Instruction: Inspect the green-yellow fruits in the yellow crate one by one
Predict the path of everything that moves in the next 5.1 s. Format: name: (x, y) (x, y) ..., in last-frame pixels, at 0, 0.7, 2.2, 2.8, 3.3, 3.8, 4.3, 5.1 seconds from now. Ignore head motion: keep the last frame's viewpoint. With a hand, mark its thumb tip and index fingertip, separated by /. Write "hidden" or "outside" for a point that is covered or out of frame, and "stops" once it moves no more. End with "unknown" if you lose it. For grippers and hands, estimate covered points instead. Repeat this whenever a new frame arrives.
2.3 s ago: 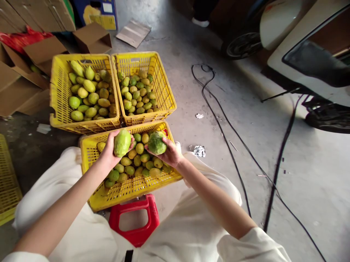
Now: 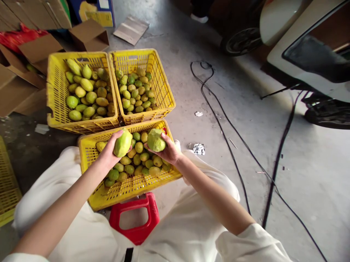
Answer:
bumpy dark green fruit: (156, 140) (158, 142) (160, 138) (159, 140) (162, 138) (165, 136) (164, 137) (158, 136)
left hand: (124, 130)/(124, 132) (122, 133)/(132, 132) (126, 133)/(127, 133) (124, 129)/(127, 132) (120, 132)/(129, 133) (128, 135)/(128, 134) (123, 133)/(130, 134) (127, 135)/(131, 134)
right hand: (158, 133)/(154, 133) (160, 132)/(155, 133) (164, 131)/(160, 130) (162, 131)/(160, 130) (166, 129)/(160, 128) (170, 127)/(162, 127) (170, 126)/(161, 128) (162, 130)/(160, 125)

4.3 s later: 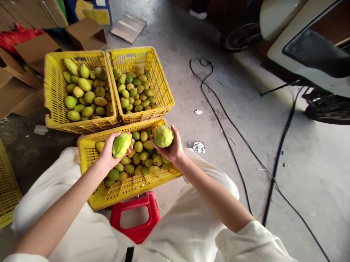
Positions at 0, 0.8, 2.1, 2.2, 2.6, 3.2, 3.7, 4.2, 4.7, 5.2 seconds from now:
bumpy dark green fruit: (163, 136) (156, 135) (153, 141) (152, 139) (153, 139) (152, 143) (155, 142) (152, 138) (154, 139) (159, 138)
left hand: (122, 133)/(129, 134) (125, 135)/(129, 134) (120, 132)/(126, 132) (122, 132)/(127, 132) (123, 132)/(128, 132) (124, 133)/(129, 133) (128, 136)/(129, 135) (123, 132)/(130, 132) stops
right hand: (169, 125)/(159, 127) (161, 129)/(158, 124) (157, 131)/(153, 132) (156, 133)/(153, 132) (156, 129)/(151, 131) (153, 134)/(150, 134) (156, 133)/(152, 132) (159, 130)/(155, 130) (159, 131)/(156, 132) (164, 127)/(157, 128)

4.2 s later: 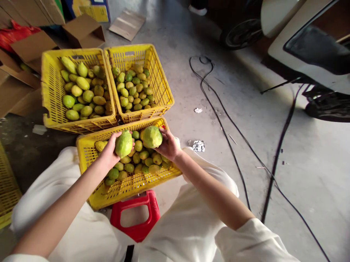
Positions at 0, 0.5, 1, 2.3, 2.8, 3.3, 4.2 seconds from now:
bumpy dark green fruit: (152, 137) (154, 138) (159, 137) (156, 135) (159, 137) (159, 139) (156, 138)
left hand: (122, 132)/(129, 131) (126, 133)/(126, 133) (124, 132)/(130, 130) (124, 135)/(124, 132) (123, 133)/(126, 133) (121, 135)/(121, 132) (120, 135)/(121, 135)

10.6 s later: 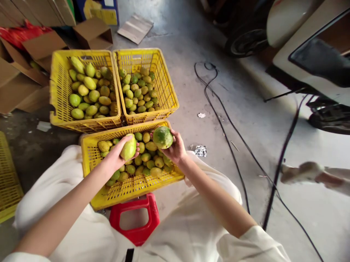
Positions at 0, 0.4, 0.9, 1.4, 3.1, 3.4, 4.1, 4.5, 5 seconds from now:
light green-yellow oval fruit: (129, 148) (126, 152) (97, 144) (109, 145) hidden hidden hidden hidden hidden
bumpy dark green fruit: (162, 138) (162, 148) (124, 127) (84, 101) stops
round bright green fruit: hidden hidden hidden hidden hidden hidden (115, 175) (120, 165) (122, 155)
small yellow fruit: hidden hidden hidden hidden hidden hidden hidden (153, 141) (161, 157)
left hand: (131, 138)/(134, 137) (129, 141)/(127, 142) (93, 132)/(92, 135) (106, 133)/(104, 137) (132, 141)/(129, 133) (129, 152)/(125, 145) (117, 180)/(117, 171) (123, 163)/(119, 160) (124, 148)/(125, 145)
right hand: (168, 130)/(163, 126) (165, 140)/(164, 141) (121, 127)/(119, 123) (145, 115)/(146, 115) (187, 147)/(186, 145) unknown

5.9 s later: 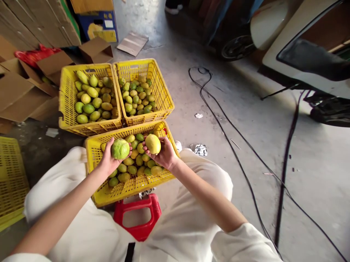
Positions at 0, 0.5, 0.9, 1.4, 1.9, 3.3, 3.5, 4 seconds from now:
left hand: (116, 135)/(125, 141) (117, 141)/(120, 141) (114, 139)/(121, 141) (120, 141)/(122, 141) (118, 140)/(128, 140) (123, 141)/(128, 140) (121, 142)/(127, 141) (120, 144)/(129, 141)

